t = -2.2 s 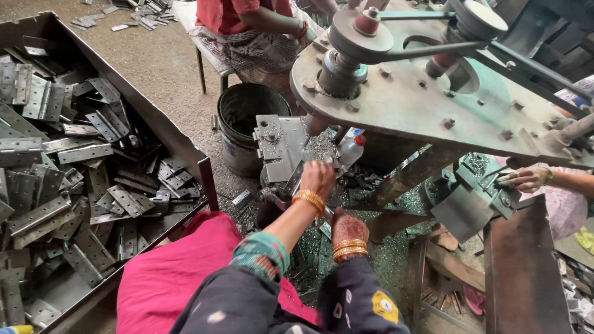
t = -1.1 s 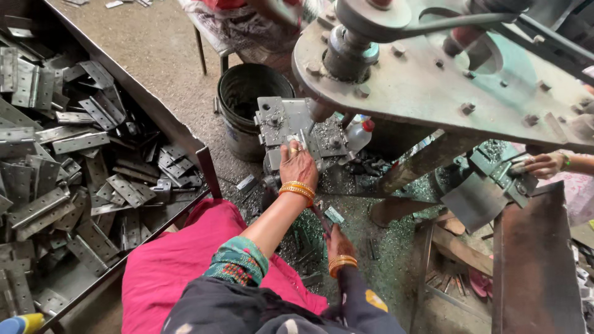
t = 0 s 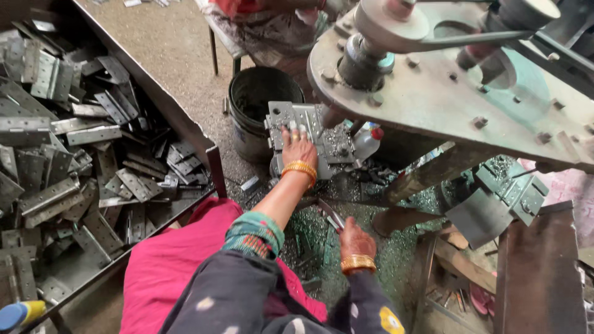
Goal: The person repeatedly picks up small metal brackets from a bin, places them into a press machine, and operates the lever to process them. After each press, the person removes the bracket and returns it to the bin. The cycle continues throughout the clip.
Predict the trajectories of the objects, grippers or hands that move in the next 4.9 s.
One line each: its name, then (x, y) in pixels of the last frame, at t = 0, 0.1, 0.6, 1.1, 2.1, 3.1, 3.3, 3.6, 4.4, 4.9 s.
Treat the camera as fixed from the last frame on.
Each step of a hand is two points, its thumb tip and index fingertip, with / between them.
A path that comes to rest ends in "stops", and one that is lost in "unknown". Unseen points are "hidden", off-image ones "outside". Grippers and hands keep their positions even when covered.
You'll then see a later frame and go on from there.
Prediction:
metal press lever: (336, 220) (330, 232) (329, 228) (341, 213) (348, 213) (342, 206) (338, 205) (336, 207) (334, 208) (334, 226)
small steel hinge: hidden hidden hidden hidden hidden (178, 189) (257, 165) (314, 160) (311, 153) (308, 147)
left hand: (307, 152)/(304, 142) (308, 148)/(303, 135) (310, 144)/(304, 128) (240, 181)/(240, 181) (200, 174)/(197, 168) (181, 199)/(179, 192) (254, 175)/(254, 167) (322, 182)/(319, 172) (318, 163)/(310, 150) (313, 162)/(306, 154)
right hand: (343, 239)/(348, 230) (335, 237)/(341, 227) (341, 237)/(348, 227) (345, 224)/(354, 212) (347, 224)/(363, 215) (345, 219)/(358, 211) (347, 217)/(357, 209) (348, 216)/(352, 207) (347, 218)/(352, 210) (342, 242)/(346, 234)

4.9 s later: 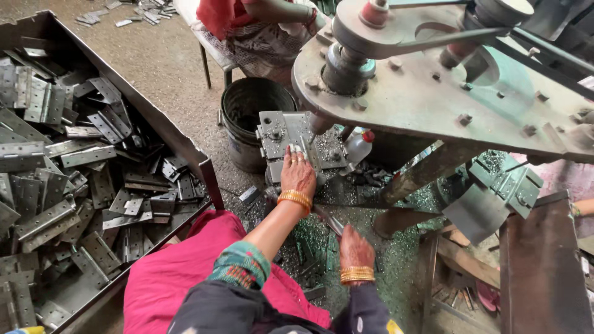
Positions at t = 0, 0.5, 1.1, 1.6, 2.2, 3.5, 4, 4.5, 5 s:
metal press lever: (334, 225) (333, 224) (328, 231) (331, 205) (334, 206) (330, 228) (333, 224) (338, 222) (329, 224)
small steel hinge: (302, 148) (298, 135) (301, 128) (329, 157) (306, 151) (299, 134) (296, 125) hidden hidden
left hand: (307, 162)/(300, 154) (301, 156)/(295, 147) (300, 148)/(296, 139) (323, 170)/(324, 165) (312, 168)/(304, 166) (303, 161)/(301, 150) (301, 149)/(297, 141) (261, 193)/(260, 182) (192, 176)/(184, 173)
right hand: (343, 240)/(347, 232) (342, 239)/(348, 230) (331, 243)/(338, 233) (345, 205)/(348, 215) (352, 212)/(354, 206) (336, 242)/(343, 236) (343, 240)/(349, 234) (349, 234)/(357, 229) (344, 239)/(353, 232)

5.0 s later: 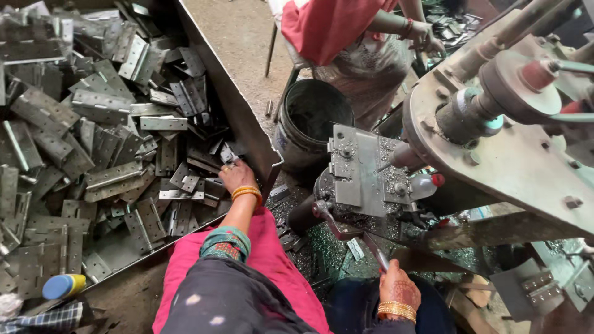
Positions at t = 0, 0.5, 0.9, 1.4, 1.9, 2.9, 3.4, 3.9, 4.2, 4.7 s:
metal press lever: (378, 254) (419, 268) (419, 268) (392, 240) (383, 239) (366, 253) (372, 254) (372, 249) (368, 250) (375, 249)
small steel hinge: (229, 158) (249, 195) (353, 228) (374, 171) (372, 168) (372, 165) (367, 160) (368, 157) (370, 151) (372, 146)
left hand: (243, 165)/(236, 159) (248, 198)/(240, 176) (358, 234)/(355, 218) (370, 181)/(372, 166) (376, 186)/(369, 177) (373, 189)/(366, 175) (365, 181)/(359, 172) (365, 180)/(361, 167) (368, 176)/(364, 164) (371, 174)/(364, 159)
right hand: (384, 271)/(394, 267) (344, 245)/(358, 224) (354, 252)/(356, 227) (393, 251)/(401, 236) (393, 257)/(395, 252) (366, 263)/(374, 255) (371, 265)/(379, 263) (374, 260)/(382, 260) (370, 263)/(377, 265) (377, 262)/(385, 259)

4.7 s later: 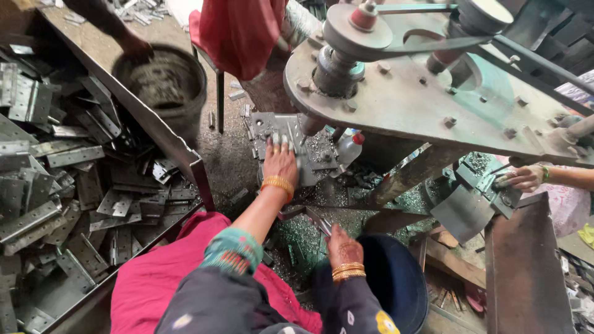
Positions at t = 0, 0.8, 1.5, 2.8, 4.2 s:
small steel hinge: (289, 133) (305, 172) (295, 159) (295, 144) (286, 129)
left hand: (294, 158)/(288, 147) (305, 186)/(301, 171) (303, 180)/(294, 167) (296, 159)/(291, 148) (164, 214)/(162, 204)
right hand: (329, 237)/(336, 233) (327, 226)/(338, 222) (321, 230)/(333, 232) (315, 235)/(321, 234) (322, 246)/(333, 247)

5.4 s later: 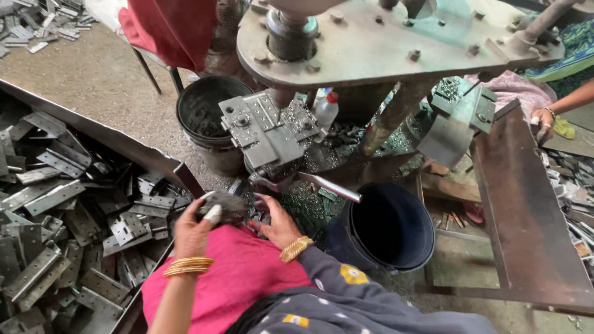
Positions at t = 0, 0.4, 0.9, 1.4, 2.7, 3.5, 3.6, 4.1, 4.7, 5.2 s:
metal press lever: (336, 188) (314, 187) (314, 194) (316, 211) (319, 201) (317, 192) (319, 194) (320, 194) (317, 199) (319, 210)
small steel hinge: (224, 207) (278, 166) (273, 149) (271, 141) (262, 118) (292, 136) (281, 137) (274, 140) (275, 144) (271, 133)
left hand: (217, 210)/(212, 194) (278, 171)/(280, 162) (282, 167)/(276, 159) (279, 161)/(273, 152) (270, 144)/(266, 134) (296, 150)/(298, 142) (290, 150)/(286, 150) (284, 151)/(274, 142) (285, 161)/(275, 155) (282, 152)/(274, 146)
right hand: (252, 223)/(258, 200) (312, 188)/(320, 168) (320, 205)/(327, 197) (317, 222)/(325, 218) (325, 217)/(332, 213) (318, 200)/(328, 196) (317, 201)/(328, 195) (321, 200)/(331, 196) (319, 209)/(330, 207) (319, 217)/(330, 214)

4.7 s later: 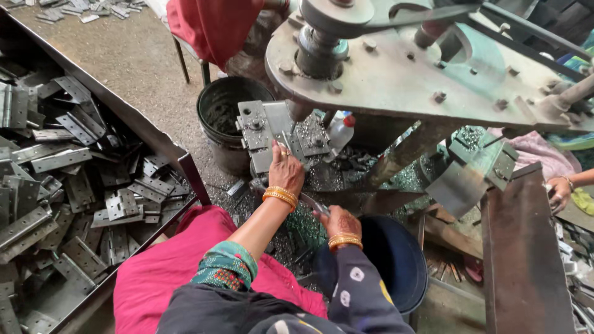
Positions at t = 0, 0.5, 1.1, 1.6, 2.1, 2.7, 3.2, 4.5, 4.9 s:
metal press lever: (318, 208) (318, 220) (320, 221) (319, 225) (321, 227) (342, 189) (325, 193) (324, 222) (322, 224)
small steel hinge: (286, 146) (284, 134) (281, 129) (273, 128) (282, 120) (282, 120) (282, 120) (282, 120) hidden
small steel hinge: hidden hidden hidden hidden (164, 188) (227, 208) (295, 157) (289, 140) (283, 131)
left hand: (293, 164)/(285, 157) (292, 155)/(286, 147) (287, 154)/(284, 144) (276, 153)/(275, 140) (177, 193)/(174, 183) (219, 210)/(220, 199) (308, 178)/(306, 160) (293, 154)/(288, 147) (291, 155)/(286, 144)
right hand: (318, 219)/(330, 219) (317, 227)/(329, 226) (317, 232)/(329, 235) (318, 236)/(331, 236) (322, 234)/(332, 232) (238, 224)/(239, 209) (329, 202)/(340, 195) (325, 233)/(331, 230) (323, 234)/(334, 233)

